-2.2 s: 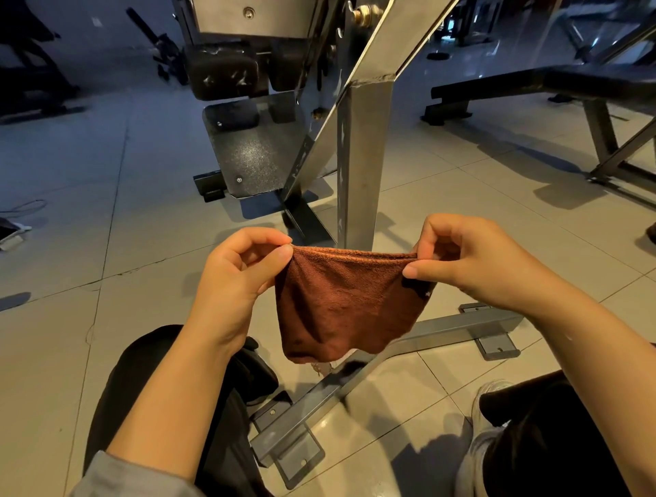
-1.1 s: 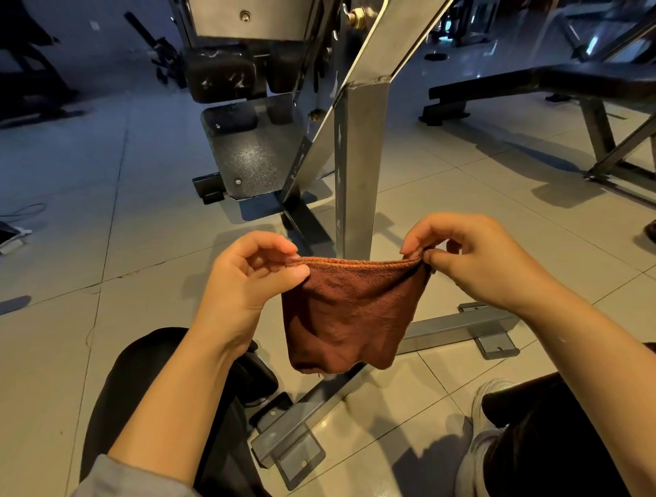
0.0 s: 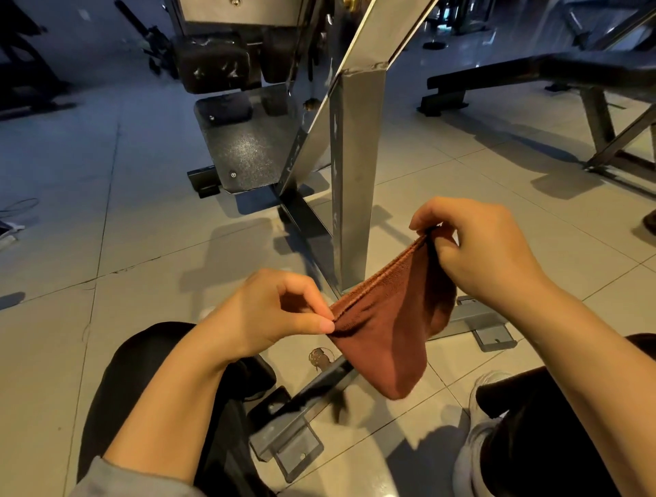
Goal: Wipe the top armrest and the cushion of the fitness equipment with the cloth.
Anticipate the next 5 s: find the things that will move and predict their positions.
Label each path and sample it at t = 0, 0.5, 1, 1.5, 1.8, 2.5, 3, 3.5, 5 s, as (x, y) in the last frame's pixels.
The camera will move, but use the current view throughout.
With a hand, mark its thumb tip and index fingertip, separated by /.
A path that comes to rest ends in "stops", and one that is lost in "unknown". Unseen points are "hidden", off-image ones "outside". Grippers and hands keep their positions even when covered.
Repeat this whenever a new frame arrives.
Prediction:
reddish-brown cleaning cloth: (395, 313) (389, 300) (380, 306) (364, 311) (366, 306) (362, 317) (354, 315) (370, 314) (390, 330)
left hand: (342, 323)/(333, 320) (320, 295)/(319, 295) (333, 301)/(324, 318) (310, 271)/(309, 256) (308, 268)/(309, 268) (307, 269)/(312, 270) (330, 283)/(335, 275) (348, 245)/(351, 217) (359, 275)/(370, 277)
right hand: (444, 231)/(408, 222) (428, 238)/(401, 233) (425, 243)/(399, 239) (433, 241)/(407, 234) (434, 245)/(405, 238) (432, 256)/(404, 251) (440, 238)/(422, 243) (343, 261)/(359, 270) (377, 247)/(381, 253)

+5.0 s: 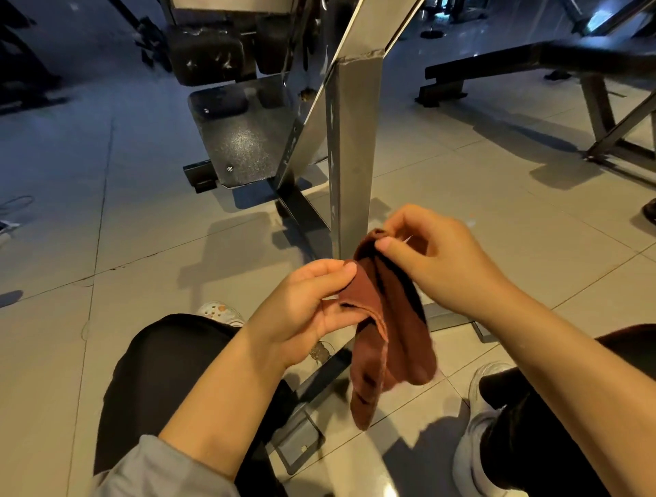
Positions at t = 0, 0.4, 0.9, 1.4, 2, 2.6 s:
reddish-brown cleaning cloth: (390, 323) (369, 306) (390, 284) (382, 275) (374, 280) (385, 108)
left hand: (357, 267)/(369, 269) (323, 242)/(354, 245) (369, 288)/(354, 268) (330, 242)/(325, 233) (317, 240)/(334, 238) outside
right hand: (375, 239)/(380, 245) (345, 275)/(361, 250) (387, 223)/(388, 220) (408, 221)/(401, 203) (398, 233)/(384, 230) (488, 23)/(452, 11)

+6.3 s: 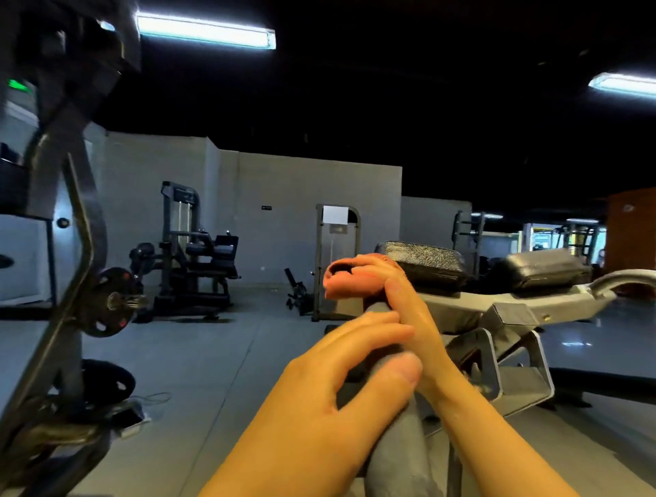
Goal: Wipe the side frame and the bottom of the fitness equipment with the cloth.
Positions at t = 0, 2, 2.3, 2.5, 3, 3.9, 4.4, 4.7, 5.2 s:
reddish-brown cleaning cloth: (351, 279) hidden (313, 415) (348, 409) (377, 370) (375, 270) (349, 262) (334, 281) (323, 292)

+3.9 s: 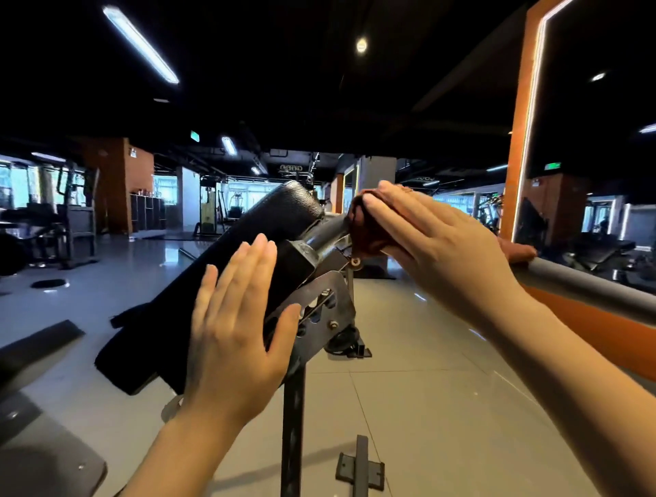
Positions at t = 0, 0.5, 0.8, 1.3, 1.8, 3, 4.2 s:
reddish-brown cleaning cloth: (369, 227) (341, 218) (278, 260) (216, 295) (178, 259) (107, 347) (282, 217)
left hand: (290, 299)/(268, 239) (199, 318)/(194, 263) (114, 314)/(125, 267) (112, 290)/(123, 253) (96, 289)/(116, 260) (102, 313)/(83, 288) (258, 201)/(300, 198)
right hand: (390, 246)/(374, 193) (351, 228)/(349, 196) (277, 285)/(281, 250) (194, 324)/(211, 290) (165, 257)/(192, 222) (155, 314)/(154, 271) (248, 260)/(256, 245)

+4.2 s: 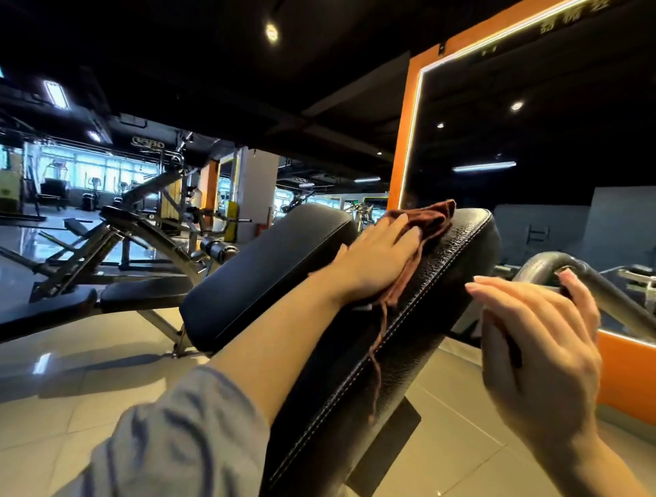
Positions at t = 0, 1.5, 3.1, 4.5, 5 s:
reddish-brown cleaning cloth: (415, 241) (429, 224) (420, 237) (377, 274) (394, 275)
left hand: (422, 223)/(412, 217) (430, 224)/(441, 203) (413, 231)/(432, 215) (372, 265)/(390, 240) (397, 280)/(418, 233)
right hand: (488, 307)/(468, 284) (431, 238)/(442, 191) (458, 217)/(454, 192) (437, 234)/(439, 209) (453, 227)/(450, 213)

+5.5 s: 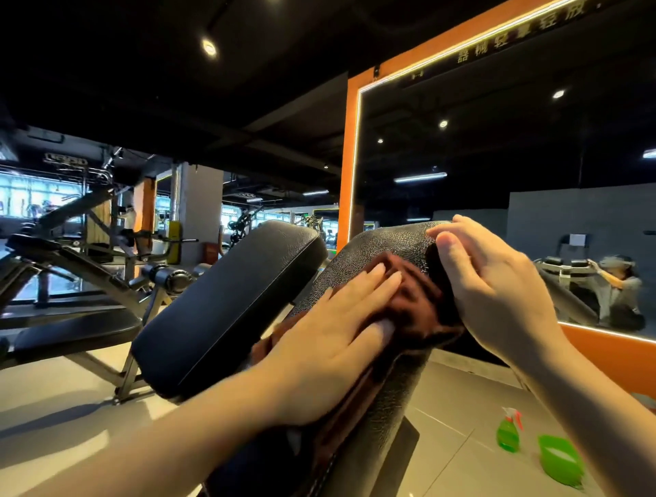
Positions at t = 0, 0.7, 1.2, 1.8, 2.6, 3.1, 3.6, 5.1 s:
reddish-brown cleaning cloth: (395, 318) (378, 337) (420, 275) (362, 321) (395, 239) (333, 412) (414, 261) (362, 313)
left hand: (400, 317)/(413, 260) (376, 371)/(389, 300) (426, 263)/(435, 217) (356, 329)/(369, 279) (401, 228)/(401, 229) (331, 454)/(354, 379) (419, 239)/(425, 222) (355, 342)/(354, 329)
right hand: (450, 232)/(421, 227) (438, 236)/(437, 209) (474, 220)/(449, 198) (449, 231)/(427, 227) (465, 222)/(431, 229) (439, 242)/(429, 237) (465, 229)/(435, 226) (451, 241)/(447, 240)

